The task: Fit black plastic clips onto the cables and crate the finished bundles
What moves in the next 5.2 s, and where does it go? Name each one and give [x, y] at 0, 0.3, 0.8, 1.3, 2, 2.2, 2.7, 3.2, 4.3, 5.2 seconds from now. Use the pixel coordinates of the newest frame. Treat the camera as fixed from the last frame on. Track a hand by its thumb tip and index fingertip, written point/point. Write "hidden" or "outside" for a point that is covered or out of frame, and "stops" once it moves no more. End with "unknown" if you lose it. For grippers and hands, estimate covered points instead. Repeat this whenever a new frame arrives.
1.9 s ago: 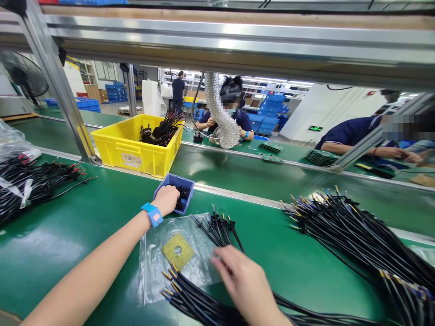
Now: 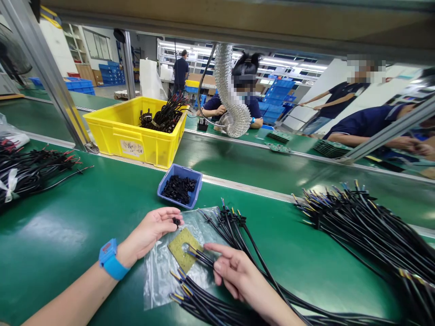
pair of black cables: [206, 260] [204, 260] [212, 256] [211, 256] [209, 261] [210, 269] [217, 262] [215, 264] [220, 255] [219, 259]
black plastic clip: [176, 221] [179, 223] [188, 235] [191, 241] [200, 257] [206, 270] [210, 259] [210, 263] [212, 246] [211, 248]
left hand: [181, 226]/[181, 213] [183, 227]/[183, 215] [192, 243]/[189, 229] [195, 253]/[194, 238] [204, 269]/[201, 259] [209, 281]/[207, 273] [210, 271]/[211, 258] [211, 276]/[212, 264] [186, 200]/[190, 200] [198, 227]/[196, 224]
right hand: [211, 259]/[201, 247] [209, 261]/[199, 257] [211, 262]/[219, 265] [209, 259]/[215, 269] [210, 263]/[214, 281] [209, 270]/[216, 288] [211, 264]/[221, 274] [210, 263]/[216, 280] [223, 258]/[211, 259] [220, 264]/[210, 253]

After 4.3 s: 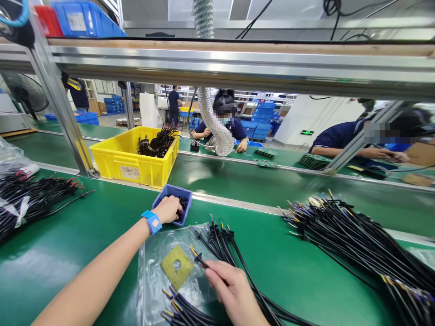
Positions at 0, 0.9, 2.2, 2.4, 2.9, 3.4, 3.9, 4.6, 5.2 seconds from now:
pair of black cables: [206, 266] [205, 270] [207, 267] [207, 268] [205, 272] [202, 273] [198, 286] [200, 278] [200, 282]
black plastic clip: [198, 258] [198, 260] [199, 259] [198, 260] [197, 261] [197, 262] [194, 269] hidden hidden
black plastic clip: hidden [181, 245] [185, 259] [185, 259] [190, 263] [189, 268] [194, 287] [195, 275] [196, 278]
left hand: [178, 218]/[182, 217] [184, 239]/[184, 238] [184, 263]/[188, 256] [184, 262]/[188, 256] [189, 269]/[191, 260] [189, 276]/[192, 268] [195, 294]/[197, 291] [194, 289]/[195, 268] [194, 289]/[197, 265]
right hand: [206, 267]/[199, 271] [206, 274]/[197, 265] [210, 269]/[199, 264] [211, 271]/[200, 266] [204, 276]/[198, 276] [206, 278]/[199, 277] [198, 286]/[196, 303] [199, 280]/[200, 291] [199, 279]/[203, 300]

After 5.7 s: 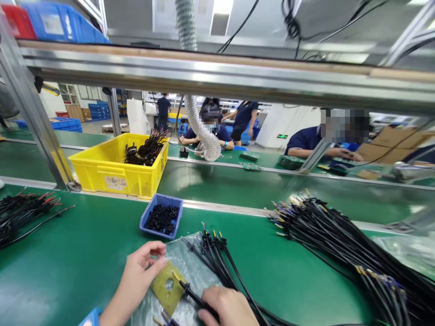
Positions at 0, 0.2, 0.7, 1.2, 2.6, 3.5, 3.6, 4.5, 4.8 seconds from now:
pair of black cables: [199, 302] [244, 253] hidden hidden hidden hidden hidden hidden hidden
black cable: hidden hidden hidden [191, 311] [193, 292] [192, 279] [192, 281] [190, 284] [190, 285]
black plastic clip: [185, 289] [238, 234] hidden hidden hidden hidden hidden hidden hidden
black plastic clip: [186, 292] [239, 237] hidden hidden hidden hidden hidden hidden hidden
black plastic clip: hidden hidden hidden hidden [161, 250] [170, 268] [172, 269] [175, 277] [180, 278]
left hand: [166, 257]/[164, 249] [165, 255]/[165, 249] [160, 226]/[165, 226] [171, 227]/[174, 224] [165, 254]/[166, 249] [173, 283]/[173, 262] [175, 285]/[174, 264] [184, 300]/[187, 277] [180, 288]/[182, 271]
right hand: [207, 311]/[209, 312] [236, 253]/[242, 266] outside [195, 324]/outside [199, 294]/[189, 296] [198, 280]/[209, 301] [197, 281]/[207, 303] [194, 287]/[198, 297] [196, 288]/[197, 299]

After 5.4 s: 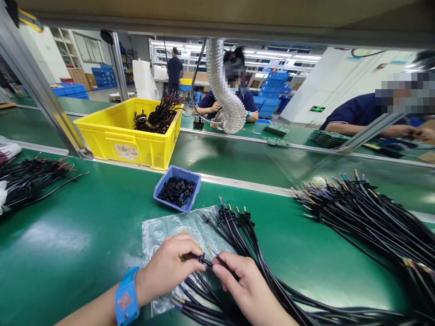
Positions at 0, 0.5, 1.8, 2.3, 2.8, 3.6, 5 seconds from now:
black cable: [223, 264] [224, 262] hidden hidden [207, 256] [201, 255] [213, 255]
black plastic clip: [202, 259] [211, 264] hidden hidden hidden hidden hidden
black plastic clip: hidden hidden hidden hidden [176, 209] [190, 227] [205, 252]
left hand: [203, 266]/[203, 262] [212, 273]/[212, 269] [188, 189]/[190, 185] [187, 191]/[192, 189] [184, 213]/[178, 207] [196, 229]/[194, 222] [207, 255]/[211, 253]

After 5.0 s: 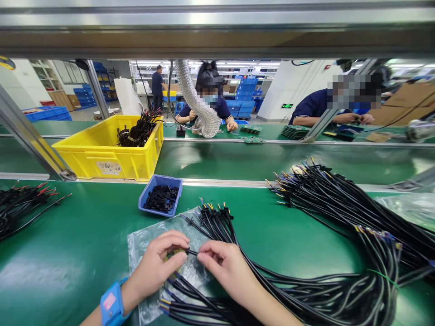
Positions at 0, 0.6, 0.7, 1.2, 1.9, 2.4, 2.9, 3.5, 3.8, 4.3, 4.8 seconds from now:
black cable: [195, 254] [196, 260] [197, 261] [200, 258] [202, 262] [204, 261] [243, 238] stops
black cable: hidden hidden hidden hidden hidden hidden hidden [194, 264] [189, 260] [191, 261] [202, 247]
black plastic clip: [186, 251] [189, 258] [190, 260] [195, 255] [199, 259] [199, 260] [231, 212] stops
left hand: [186, 253]/[190, 251] [192, 260]/[193, 260] [193, 263]/[196, 264] [195, 261]/[196, 255] [198, 270]/[198, 256] [195, 268]/[195, 255] [161, 208]/[166, 199] [177, 195]/[180, 193] [181, 195]/[183, 197] [180, 193]/[181, 197] [173, 225]/[171, 221]
right hand: [197, 253]/[197, 262] [198, 255]/[201, 274] [197, 257]/[201, 275] [198, 258]/[205, 274] [196, 259]/[206, 277] [198, 261]/[211, 279] [243, 213]/[246, 208] [198, 267]/[189, 263] [197, 261]/[186, 258] [202, 262]/[191, 261] [205, 248]/[197, 245]

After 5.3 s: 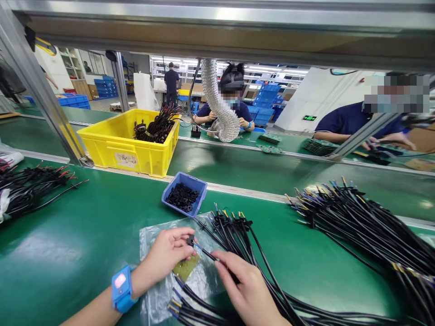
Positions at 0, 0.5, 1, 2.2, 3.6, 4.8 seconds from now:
black cable: [211, 256] [209, 259] [208, 263] [208, 265] [212, 270] [214, 270]
black plastic clip: [190, 241] [190, 245] [194, 254] [199, 261] [208, 266] [209, 267]
left hand: [196, 252]/[196, 235] [191, 251]/[196, 239] [194, 255]/[198, 254] [200, 268]/[204, 263] [211, 277]/[210, 269] [208, 276]/[207, 258]
right hand: [219, 262]/[208, 256] [219, 265]/[206, 259] [214, 267]/[203, 262] [214, 269]/[207, 273] [213, 267]/[213, 282] [212, 271]/[210, 280]

